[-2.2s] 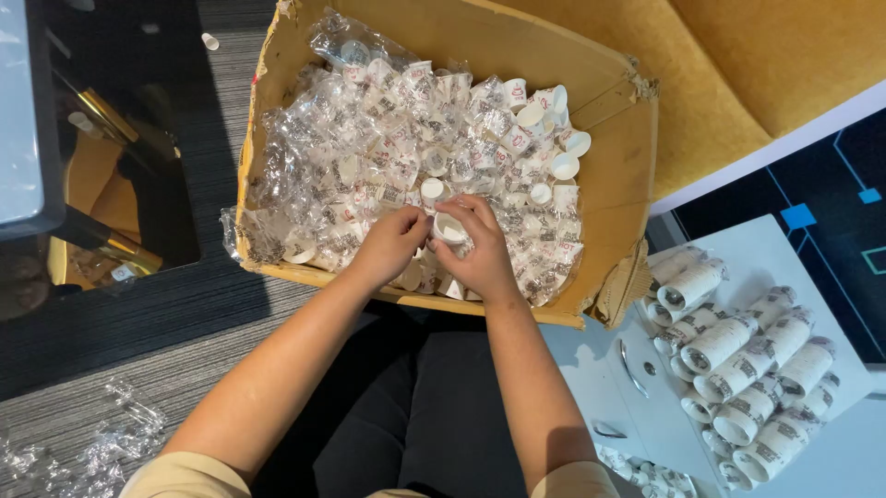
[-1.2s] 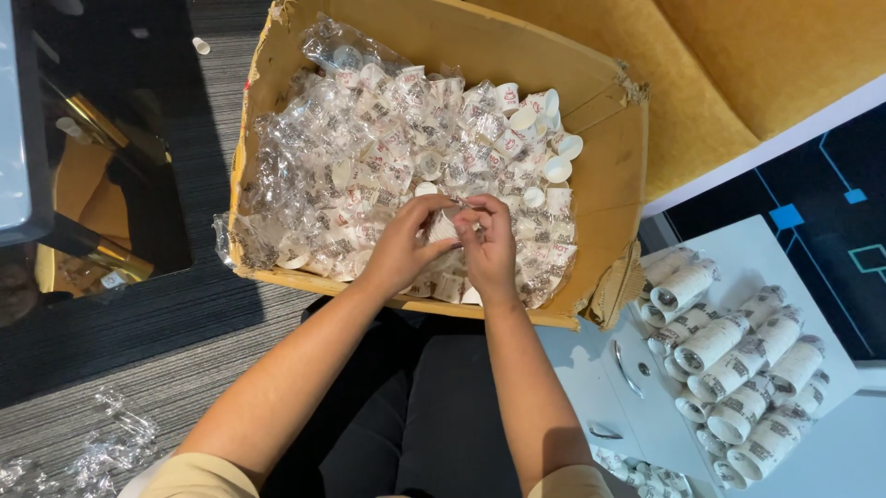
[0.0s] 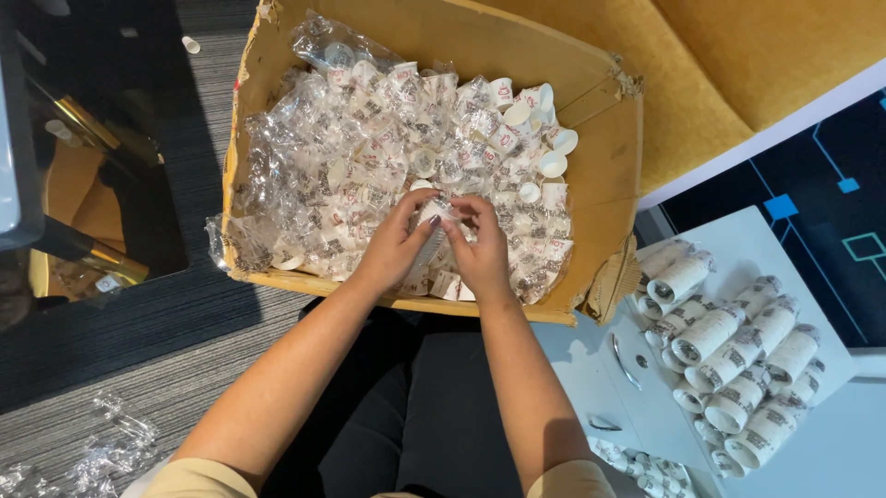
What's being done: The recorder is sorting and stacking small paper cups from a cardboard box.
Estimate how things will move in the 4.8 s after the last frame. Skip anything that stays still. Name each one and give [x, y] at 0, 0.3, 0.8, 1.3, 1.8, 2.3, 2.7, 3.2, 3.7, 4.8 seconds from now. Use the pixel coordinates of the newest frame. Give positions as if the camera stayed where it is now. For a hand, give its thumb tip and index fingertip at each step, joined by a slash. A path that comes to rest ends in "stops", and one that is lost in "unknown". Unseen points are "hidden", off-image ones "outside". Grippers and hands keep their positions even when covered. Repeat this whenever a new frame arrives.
stack of nested white paper cups: [438, 217] [438, 221] [492, 222] [805, 322] [720, 334] [710, 334] stops
stack of white paper cups with red print: hidden hidden hidden hidden hidden hidden hidden [382, 184] [382, 196] [399, 230]
small white paper cup: [421, 187] [421, 187] [421, 187] [421, 187] [421, 187] [421, 187] [422, 187] [435, 202] hidden hidden
left hand: [432, 224]/[433, 192] [432, 224]/[439, 199] [439, 228]/[413, 177] [440, 230]/[423, 192] [430, 238]/[415, 207] [420, 231]/[417, 194] [401, 228]/[396, 191] [401, 195]/[377, 159] [389, 212]/[372, 180] [405, 237]/[380, 216]
right hand: [445, 225]/[453, 203] [435, 228]/[437, 224] [500, 242]/[512, 224] [751, 343]/[808, 345] [652, 325]/[690, 314] [588, 246]/[598, 231] [426, 212]/[416, 169] [418, 209]/[413, 190] [414, 234]/[403, 198] [420, 216]/[405, 186]

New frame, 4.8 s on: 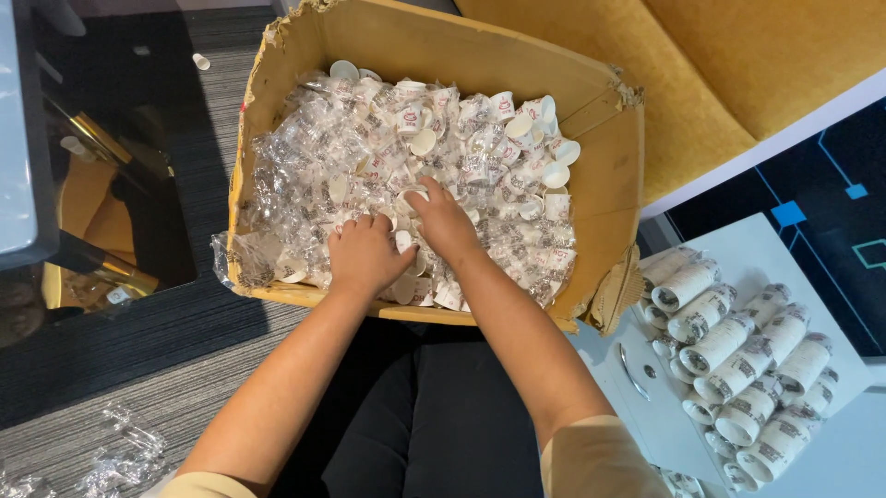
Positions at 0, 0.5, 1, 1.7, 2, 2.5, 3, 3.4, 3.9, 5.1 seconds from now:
stack of white paper cups with red print: [403, 242] [396, 229] [412, 216] [396, 216] [398, 212] [381, 207] [404, 224] [396, 210] stops
white paper cup with red print: hidden [425, 221] [430, 214] [442, 179] [402, 207] hidden hidden hidden hidden hidden
white paper cup with red print: hidden hidden hidden hidden hidden hidden hidden [429, 237] [451, 217] hidden
left hand: [410, 248]/[385, 229] [402, 236]/[391, 222] [426, 237]/[409, 194] [406, 227]/[381, 187] [412, 234]/[381, 177] [392, 219]/[373, 189] [409, 238]/[397, 192] [403, 221]/[387, 196] [408, 229]/[393, 200] [408, 230]/[391, 191]
right hand: [424, 227]/[408, 198] [425, 238]/[422, 206] [420, 232]/[421, 203] [467, 188]/[464, 179] [422, 221]/[413, 209] [412, 237]/[408, 230] [419, 226]/[410, 212] [427, 248]/[427, 231] [454, 207]/[470, 192] [420, 276]/[411, 270]

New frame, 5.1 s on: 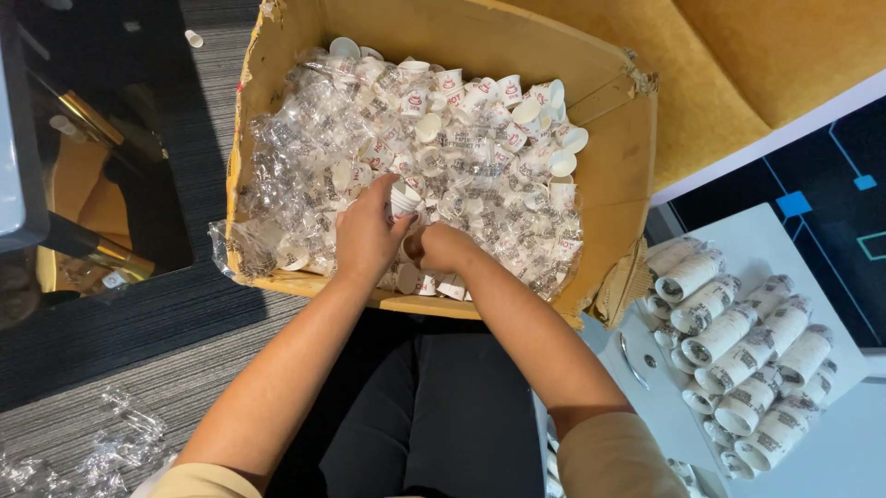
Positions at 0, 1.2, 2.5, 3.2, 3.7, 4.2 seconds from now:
stack of white paper cups with red print: [403, 201] [400, 196] [411, 213] [402, 204] [422, 219] [378, 186]
left hand: [411, 218]/[395, 177] [408, 214]/[390, 173] [412, 234]/[402, 181] [405, 223]/[394, 180] [413, 245]/[423, 180] [387, 203]/[367, 162]
right hand: [423, 265]/[413, 259] [409, 258]/[418, 251] [447, 198]/[446, 190] [448, 193]/[443, 186] [433, 205]/[432, 195] [416, 273]/[407, 260]

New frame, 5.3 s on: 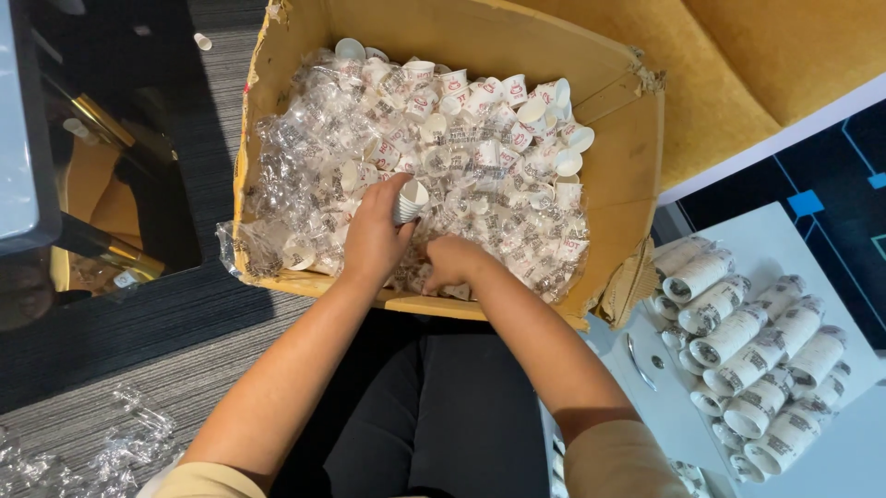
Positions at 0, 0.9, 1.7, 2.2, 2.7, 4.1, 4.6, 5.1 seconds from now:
white paper cup with red print: hidden [482, 187] [424, 208] hidden hidden hidden hidden hidden
white paper cup with red print: hidden hidden hidden hidden hidden [448, 219] [442, 198] [491, 137]
left hand: [411, 221]/[406, 174] [417, 223]/[406, 177] [417, 233]/[411, 170] [416, 218]/[385, 175] [419, 220]/[383, 174] [414, 223]/[402, 173] [412, 229]/[404, 178] [413, 229]/[402, 169]
right hand: [430, 293]/[440, 269] [466, 201]/[483, 171] [433, 213]/[430, 196] [437, 241]/[429, 231] [462, 234]/[462, 231] [465, 227]/[446, 210] [448, 210]/[448, 205] [493, 164]/[490, 159]

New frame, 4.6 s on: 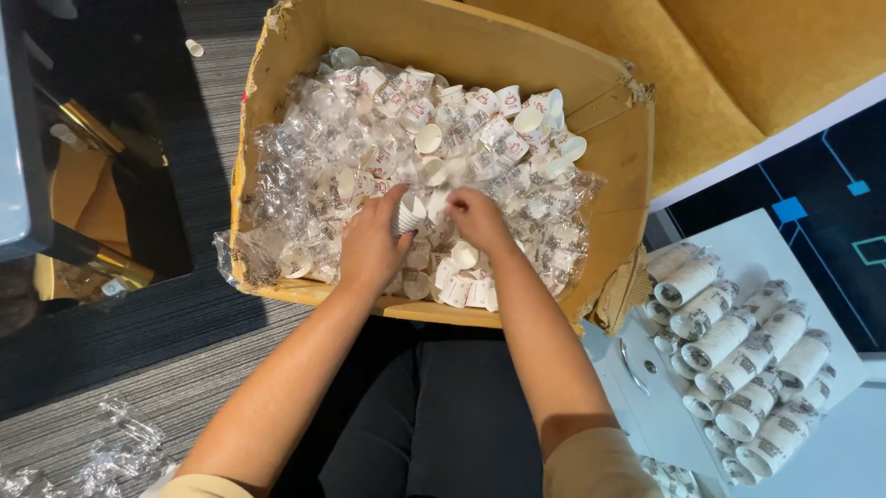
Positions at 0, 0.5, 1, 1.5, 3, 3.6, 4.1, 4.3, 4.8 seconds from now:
stack of white paper cups with red print: [408, 214] [412, 213] [419, 217] [419, 217] [422, 220] [425, 225] [411, 211] [411, 219] [429, 234]
white paper cup with red print: [440, 206] [490, 147] [427, 207] hidden hidden hidden hidden hidden hidden
white paper cup with red print: [464, 255] [464, 255] [460, 239] [458, 226] hidden hidden hidden hidden hidden
white paper cup with red print: hidden hidden hidden hidden [472, 186] [437, 217] hidden hidden hidden
left hand: [411, 237]/[403, 186] [412, 237]/[402, 177] [425, 237]/[419, 183] [418, 239]/[416, 189] [427, 246]/[408, 188] [428, 250]/[421, 192] [417, 236]/[399, 180] [409, 243]/[407, 189] [417, 259]/[434, 201]
right hand: [446, 217]/[446, 213] [492, 173]/[488, 169] [435, 210]/[433, 205] [472, 223]/[469, 218] [480, 195]/[483, 172] [437, 214]/[428, 209] [448, 274]/[441, 257] [471, 220]/[462, 209] [442, 215]/[438, 206]

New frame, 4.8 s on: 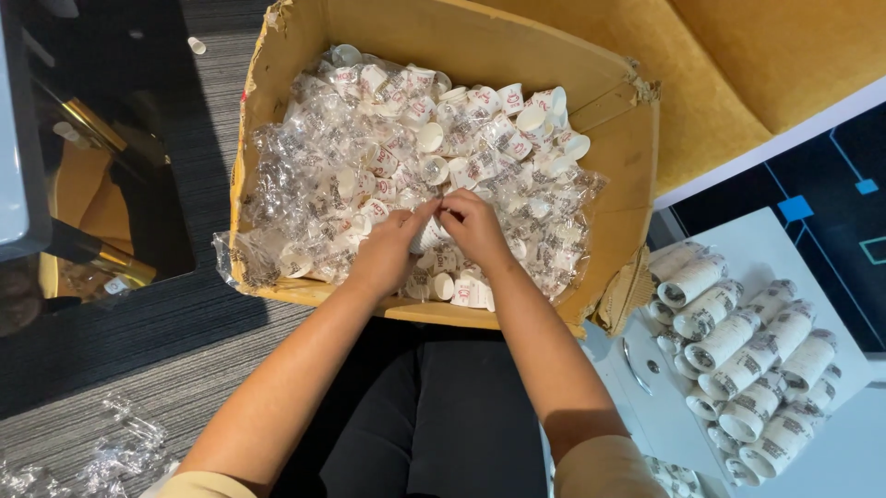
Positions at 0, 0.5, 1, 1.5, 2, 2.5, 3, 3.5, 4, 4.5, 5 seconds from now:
stack of white paper cups with red print: [428, 232] [359, 184] [379, 188] [406, 207] [418, 212] [438, 211] [470, 209] [420, 243] [429, 238] [435, 228] [437, 228]
white paper cup with red print: hidden hidden hidden [450, 187] [439, 204] hidden hidden hidden hidden hidden hidden
white paper cup with red print: hidden hidden hidden hidden hidden hidden hidden [377, 188] [417, 208] [427, 206] hidden
left hand: [416, 258]/[433, 199] [369, 213]/[336, 161] [379, 218]/[359, 161] [397, 238]/[390, 177] [418, 242]/[387, 177] [430, 259]/[425, 195] [379, 231]/[381, 199] [387, 200]/[376, 176] [408, 220]/[406, 214] [421, 230]/[406, 196] [366, 196]/[368, 177]
right hand: [441, 213]/[437, 204] [420, 244]/[420, 239] [393, 298]/[377, 272] [465, 194]/[464, 180] [444, 204]/[435, 178] [415, 242]/[460, 181] [445, 231]/[499, 181] [413, 279]/[427, 204] [415, 273]/[438, 196] [419, 257]/[445, 194] [420, 255]/[451, 193]

